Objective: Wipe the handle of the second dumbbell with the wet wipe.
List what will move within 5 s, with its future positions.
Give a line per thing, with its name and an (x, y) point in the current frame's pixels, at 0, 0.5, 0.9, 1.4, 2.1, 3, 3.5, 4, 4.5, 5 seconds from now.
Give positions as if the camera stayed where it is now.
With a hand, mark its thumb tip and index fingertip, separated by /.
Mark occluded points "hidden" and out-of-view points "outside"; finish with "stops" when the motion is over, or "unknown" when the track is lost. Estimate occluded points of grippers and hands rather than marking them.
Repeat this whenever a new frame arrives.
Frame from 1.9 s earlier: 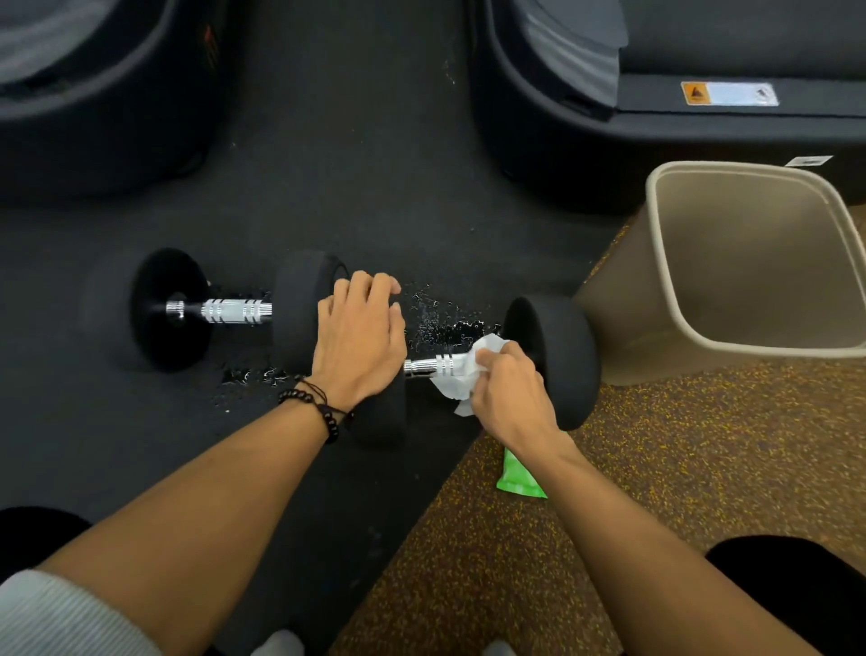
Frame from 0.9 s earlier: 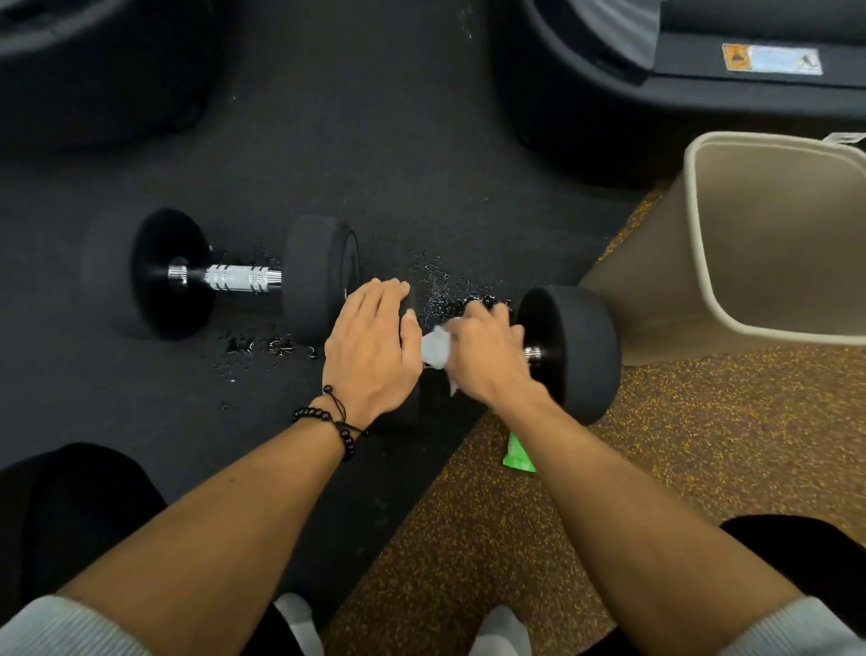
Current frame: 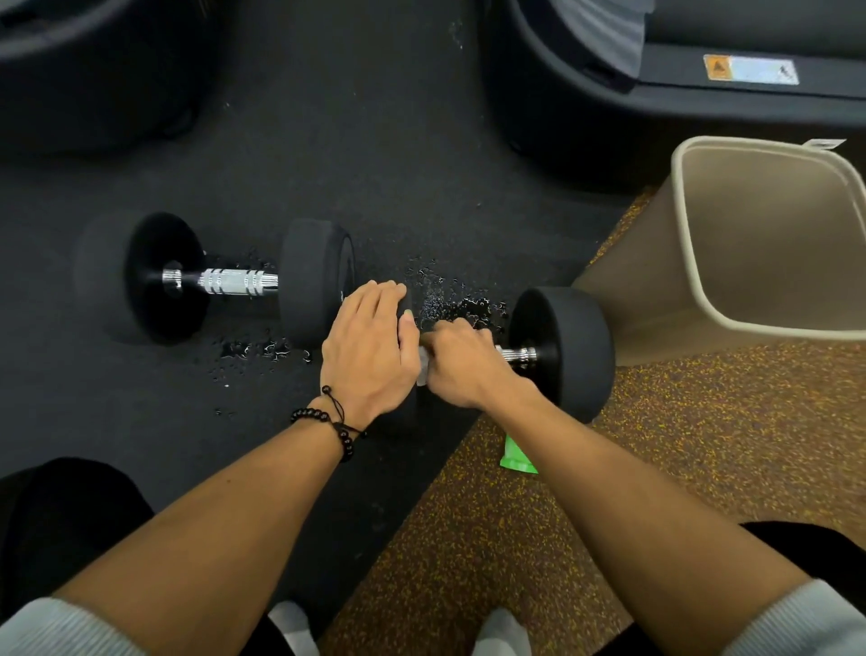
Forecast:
black dumbbell with chrome handle: (471, 356) (472, 359) (473, 359) (472, 359) (471, 357) (469, 345) (468, 295) (465, 250) (462, 236) (463, 233)
white wet wipe: (424, 365) (459, 353) (469, 351) (460, 345) hidden (483, 335) (461, 291) (441, 248) (446, 224) (450, 201)
left hand: (405, 314)/(399, 294) (406, 316)/(399, 294) (407, 315)/(400, 295) (406, 313)/(399, 293) (405, 312)/(399, 293) (405, 284)/(399, 287) (410, 276)/(405, 270) (405, 200)/(404, 205) (403, 177)/(401, 185) (405, 172)/(402, 179)
right hand: (423, 359)/(419, 353) (475, 357)/(470, 348) (479, 344)/(475, 339) (479, 346)/(474, 340) (497, 342)/(495, 343) (508, 337)/(498, 331) (480, 302)/(471, 283) (464, 257)/(452, 242) (445, 251)/(442, 238) (447, 230)/(446, 213)

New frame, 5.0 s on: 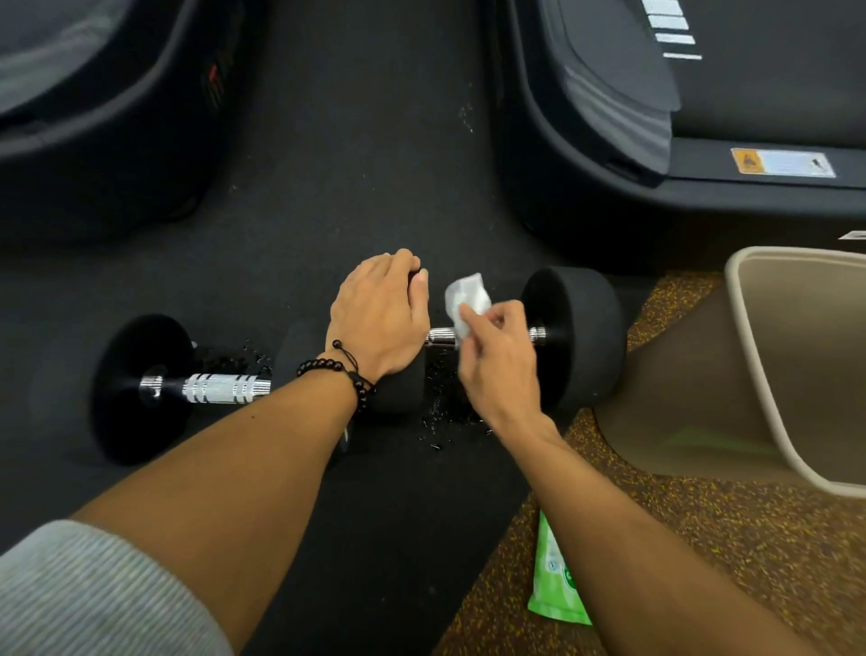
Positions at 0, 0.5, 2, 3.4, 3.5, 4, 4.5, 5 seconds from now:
white wet wipe: (467, 299) (445, 309) (464, 386) (510, 361) (515, 366) (520, 360) (501, 329) (474, 326)
left hand: (418, 274)/(414, 277) (416, 278)/(414, 283) (417, 284)/(415, 280) (421, 290)/(416, 285) stops
right hand: (464, 331)/(462, 312) (450, 333)/(442, 313) (472, 395)/(471, 376) (512, 363)/(522, 355) (510, 368)/(521, 360) (529, 368)/(520, 354) (492, 373)/(496, 341) (481, 353)/(471, 325)

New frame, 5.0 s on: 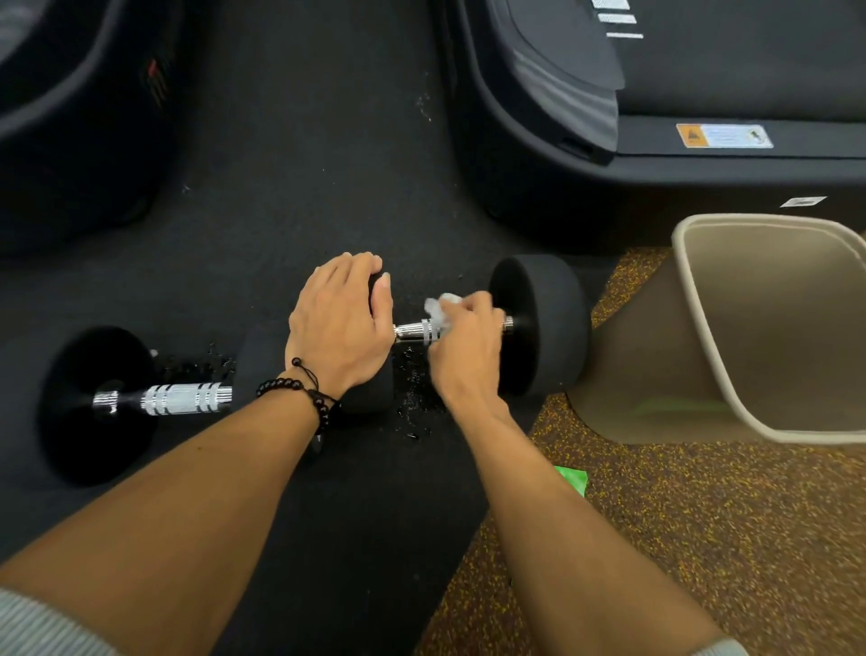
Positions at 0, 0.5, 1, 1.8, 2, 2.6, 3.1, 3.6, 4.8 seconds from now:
black dumbbell with chrome handle: (452, 329) (450, 318) (445, 292) (442, 268) (436, 261) (426, 252) (438, 259) stops
white wet wipe: (440, 312) (402, 304) (451, 286) (424, 287) (443, 244) (399, 239) (446, 254) (486, 251) (477, 274)
left hand: (382, 280)/(378, 275) (378, 250)/(373, 260) (395, 223)/(373, 234) (369, 332)/(368, 199) (370, 322)/(367, 191) (376, 326)/(367, 189) (379, 327)/(368, 190) stops
right hand: (449, 339)/(437, 312) (415, 341)/(397, 330) (472, 302)/(454, 273) (429, 307)/(418, 296) (449, 268)/(442, 252) (398, 273)/(384, 269) (434, 291)/(442, 268) (451, 301)/(475, 261) (467, 291)/(472, 278)

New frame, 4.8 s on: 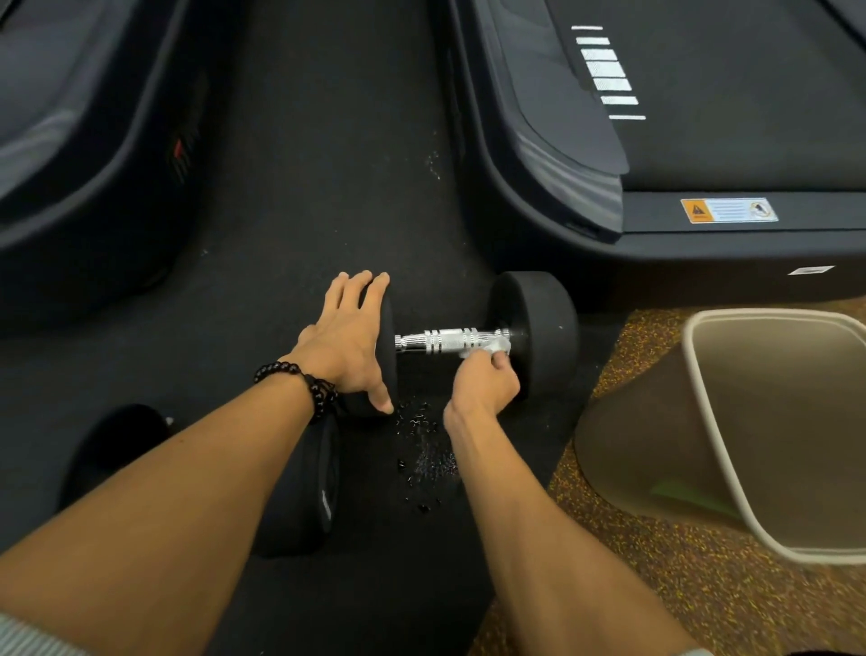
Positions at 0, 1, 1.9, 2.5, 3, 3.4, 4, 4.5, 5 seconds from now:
white wet wipe: (486, 345) (434, 303) (405, 324) hidden hidden hidden (408, 354) (420, 331) (411, 367)
right hand: (476, 363)/(481, 347) (449, 331)/(443, 324) (414, 358)/(401, 331) (468, 336)/(473, 324) (471, 340)/(474, 323) (455, 350)/(458, 335) (417, 369)/(416, 375) (435, 341)/(420, 333) (405, 383)/(402, 363)

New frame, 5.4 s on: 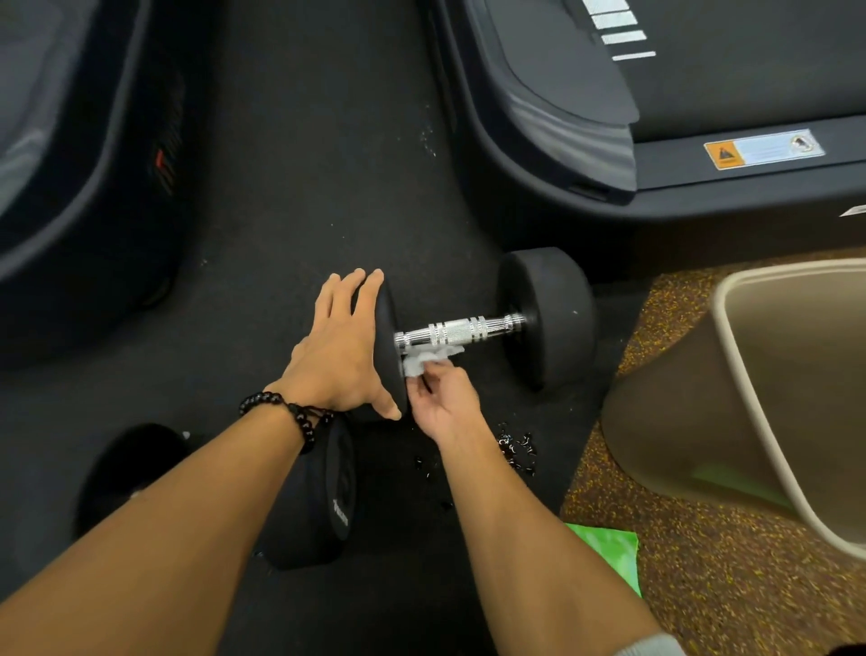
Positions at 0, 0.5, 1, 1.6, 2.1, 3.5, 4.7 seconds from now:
black dumbbell with chrome handle: (457, 331) (455, 330) (455, 332) (454, 333) (452, 332) (452, 331) (458, 365)
white wet wipe: (430, 358) (433, 332) (470, 342) (422, 314) (410, 316) (414, 348) (473, 370)
left hand: (402, 421)/(372, 270) (401, 419)/(372, 270) (400, 419)/(371, 272) (400, 419)/(371, 272) (400, 419)/(371, 272) (398, 418)/(370, 273) (423, 442)/(381, 318)
right hand: (417, 368)/(422, 347) (433, 362)/(436, 333) (477, 340)/(482, 327) (439, 376)/(431, 338) (419, 368)/(417, 311) (413, 345)/(402, 301) (471, 354)/(470, 338)

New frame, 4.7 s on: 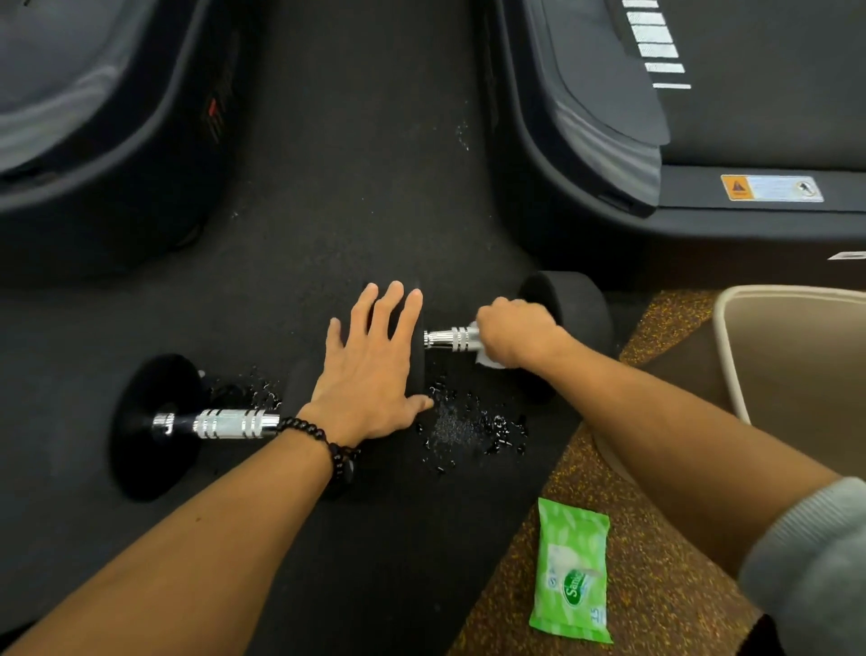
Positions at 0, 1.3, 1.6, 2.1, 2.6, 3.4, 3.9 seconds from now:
black dumbbell with chrome handle: (479, 338) (484, 397) (483, 402) stops
white wet wipe: (484, 349) (433, 400) (467, 395) (490, 377) (507, 443) (481, 407) (475, 412)
left hand: (436, 403)/(415, 285) (435, 479)/(407, 330) (443, 475)/(406, 334) (430, 480)/(406, 339) (428, 483)/(406, 348) (424, 478)/(406, 341) (426, 477)/(408, 341)
right hand: (486, 333)/(485, 320) (439, 413)/(434, 387) (473, 408)/(474, 383) (481, 404)/(489, 398) (512, 409)/(519, 397) (506, 390)/(501, 382) (488, 393)/(491, 391)

